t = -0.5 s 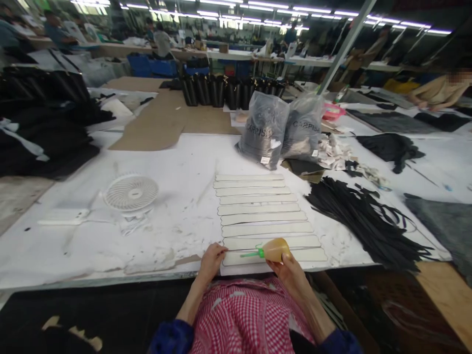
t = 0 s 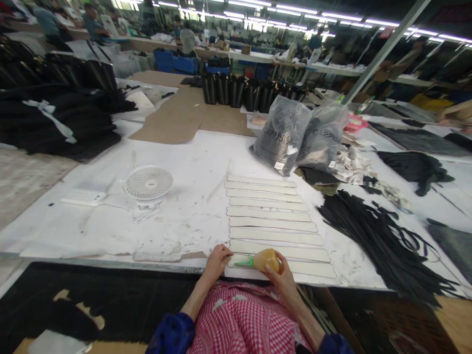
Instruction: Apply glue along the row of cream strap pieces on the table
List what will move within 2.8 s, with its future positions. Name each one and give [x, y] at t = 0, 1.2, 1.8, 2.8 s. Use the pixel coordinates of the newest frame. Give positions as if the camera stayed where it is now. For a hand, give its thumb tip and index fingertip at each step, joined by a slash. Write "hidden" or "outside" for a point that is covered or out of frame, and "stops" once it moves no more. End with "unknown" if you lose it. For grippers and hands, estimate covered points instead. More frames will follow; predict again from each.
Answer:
amber glue squeeze bottle with green nozzle: [265, 261] [260, 261] [273, 263] [301, 269]
right hand: [267, 264]/[273, 252] [260, 266]/[268, 250] [271, 267]/[280, 254] [301, 272]/[309, 263]

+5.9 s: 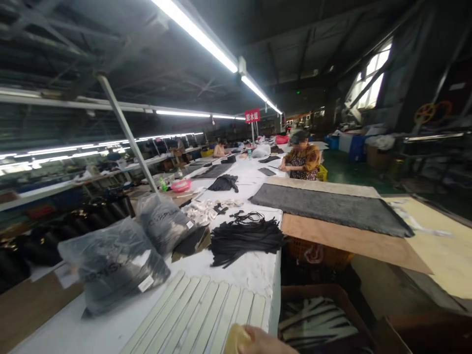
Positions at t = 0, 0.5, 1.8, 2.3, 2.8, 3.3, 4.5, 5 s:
amber glue squeeze bottle with green nozzle: hidden outside outside outside [226, 346] [237, 319] [258, 275] [261, 268]

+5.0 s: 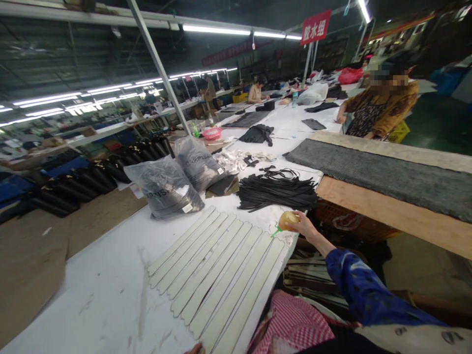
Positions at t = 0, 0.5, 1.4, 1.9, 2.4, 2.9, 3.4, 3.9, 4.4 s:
amber glue squeeze bottle with green nozzle: [288, 221] [251, 256] [211, 288] [226, 272] [236, 259] [217, 282] [231, 265] [241, 252] [253, 239]
right hand: [285, 222]/[290, 214] [254, 255]/[253, 250] [207, 295]/[212, 275] [222, 277]/[227, 261] [232, 261]/[238, 248] [213, 289]/[218, 271] [228, 270]/[233, 255] [239, 254]/[244, 243] [250, 241]/[255, 232]

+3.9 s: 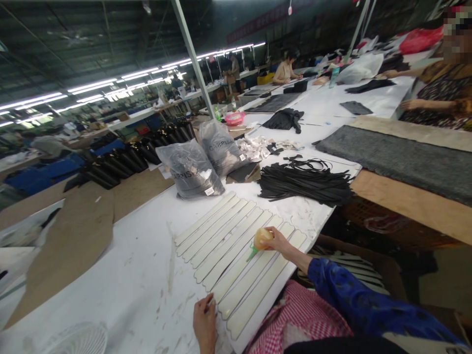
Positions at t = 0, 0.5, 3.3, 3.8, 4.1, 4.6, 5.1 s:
amber glue squeeze bottle with green nozzle: [262, 239] [274, 228] [289, 213] [297, 207] [300, 206] [259, 231] [219, 256]
right hand: [260, 241]/[264, 231] [271, 230]/[276, 221] [287, 214]/[292, 208] [294, 207]/[301, 201] [296, 206]/[304, 199] [259, 230]/[262, 225] [215, 258]/[222, 246]

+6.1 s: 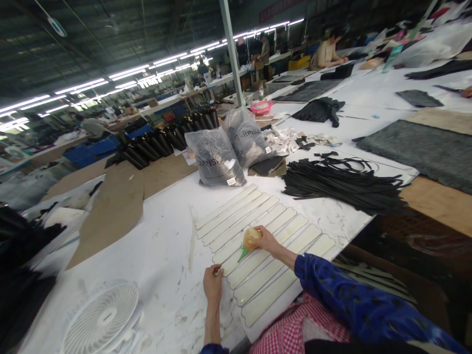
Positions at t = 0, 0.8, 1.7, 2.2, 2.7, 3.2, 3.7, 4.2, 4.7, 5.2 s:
amber glue squeeze bottle with green nozzle: [251, 239] [266, 229] [284, 218] [292, 211] [286, 215] [299, 207] [309, 202] [316, 199] [289, 214] [230, 238]
left hand: [221, 269]/[220, 266] [222, 268]/[219, 266] [222, 268]/[219, 266] [222, 268]/[219, 266] [222, 269]/[219, 267] [223, 268]/[219, 266] [222, 268]/[218, 266] [223, 269]/[219, 267] [223, 266]/[220, 268] [212, 258]/[213, 266]
right hand: [248, 241]/[253, 231] [263, 230]/[269, 222] [281, 217]/[287, 211] [290, 212]/[295, 205] [285, 215]/[290, 208] [297, 208]/[302, 202] [306, 202]/[312, 196] [313, 199]/[319, 194] [289, 210]/[292, 207] [228, 239]/[234, 231]

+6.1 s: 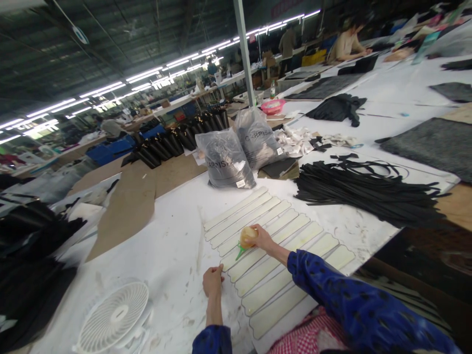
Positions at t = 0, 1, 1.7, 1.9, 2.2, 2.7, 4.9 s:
amber glue squeeze bottle with green nozzle: [248, 237] [269, 225] [267, 226] [275, 221] [284, 216] [288, 217] [319, 201]
right hand: [244, 240]/[250, 230] [266, 226]/[271, 218] [265, 227]/[270, 218] [272, 222]/[278, 214] [282, 217]/[287, 210] [286, 216]/[291, 210] [317, 201]/[325, 196]

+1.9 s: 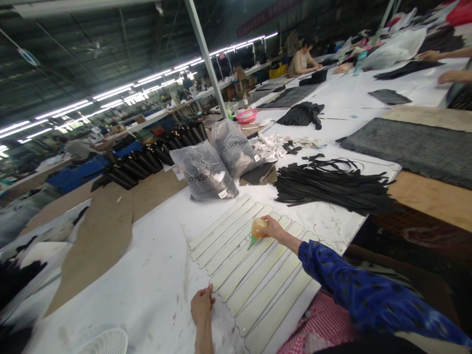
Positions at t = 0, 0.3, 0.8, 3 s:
amber glue squeeze bottle with green nozzle: [258, 228] [267, 221] [270, 221] [296, 202]
right hand: [256, 230]/[260, 221] [264, 223]/[269, 214] [267, 221]/[272, 214] [294, 202]/[300, 196]

